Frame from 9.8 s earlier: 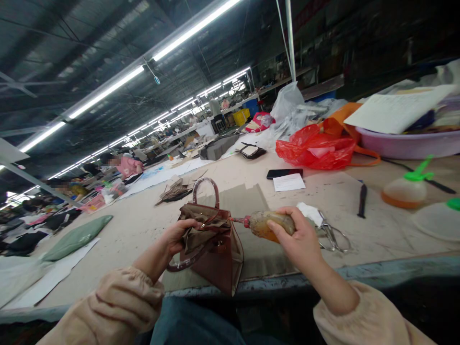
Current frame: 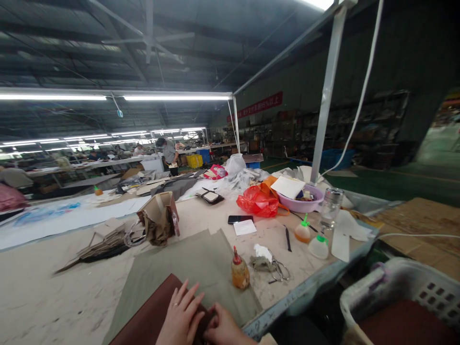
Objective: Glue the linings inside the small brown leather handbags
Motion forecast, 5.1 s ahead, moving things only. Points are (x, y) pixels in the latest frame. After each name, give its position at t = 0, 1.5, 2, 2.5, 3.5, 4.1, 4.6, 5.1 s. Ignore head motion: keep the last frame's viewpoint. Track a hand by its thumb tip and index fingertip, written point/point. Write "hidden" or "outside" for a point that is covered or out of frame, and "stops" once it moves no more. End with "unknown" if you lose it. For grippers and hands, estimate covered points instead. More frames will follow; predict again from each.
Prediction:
small brown leather handbag: (155, 317) (162, 290) stops
black pen: (288, 239) (287, 241) (271, 220) (262, 225) stops
left hand: (199, 312)/(205, 298) (217, 263)/(209, 254) unknown
right hand: (195, 339)/(202, 320) (286, 238)/(281, 236) (266, 215)/(264, 218) (255, 225)/(255, 228) stops

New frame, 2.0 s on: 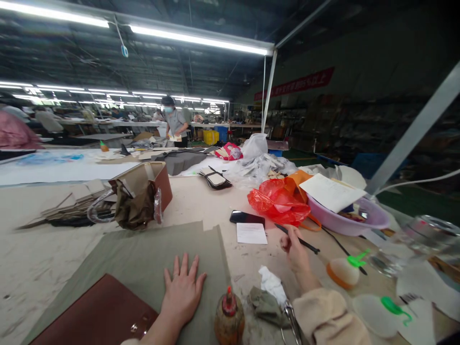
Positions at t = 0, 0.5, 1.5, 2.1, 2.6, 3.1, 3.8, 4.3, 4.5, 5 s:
black pen: (298, 240) (278, 238) (273, 239) (276, 238) (275, 238) (277, 238) (273, 243) (279, 240) (279, 240) (275, 240)
right hand: (288, 227)/(283, 229) (266, 233)/(265, 237) (262, 234)/(263, 239) (264, 234)/(264, 238) (264, 234)/(265, 239) (266, 232)/(266, 237) (264, 239)/(266, 242) (277, 232)/(273, 238) (276, 232)/(273, 237) (272, 232)/(268, 238)

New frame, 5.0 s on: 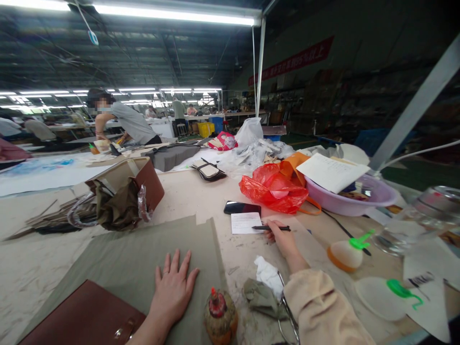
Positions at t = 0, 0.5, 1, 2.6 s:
black pen: (272, 228) (268, 229) (282, 222) (283, 222)
right hand: (268, 220)/(265, 227) (264, 221)/(261, 227) (283, 213)/(276, 220) (291, 212)/(283, 221)

